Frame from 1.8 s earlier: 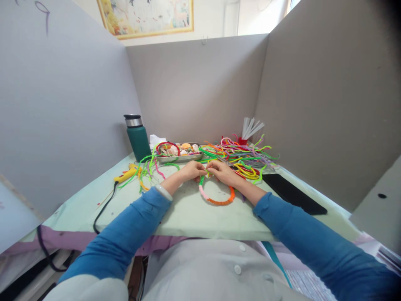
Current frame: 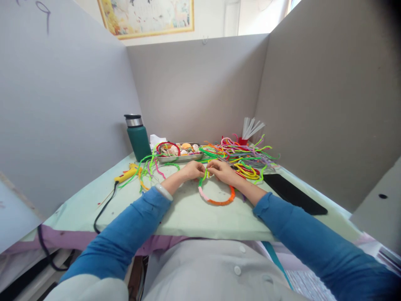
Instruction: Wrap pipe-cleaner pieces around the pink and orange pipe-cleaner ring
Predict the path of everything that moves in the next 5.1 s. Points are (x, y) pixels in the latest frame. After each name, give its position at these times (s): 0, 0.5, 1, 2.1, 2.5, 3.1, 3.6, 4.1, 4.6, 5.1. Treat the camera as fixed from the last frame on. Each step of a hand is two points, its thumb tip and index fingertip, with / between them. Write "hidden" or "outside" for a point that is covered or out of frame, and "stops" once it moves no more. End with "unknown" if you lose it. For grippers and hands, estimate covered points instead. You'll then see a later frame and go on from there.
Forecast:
left hand: (205, 176)/(205, 175) (212, 172)/(207, 175) stops

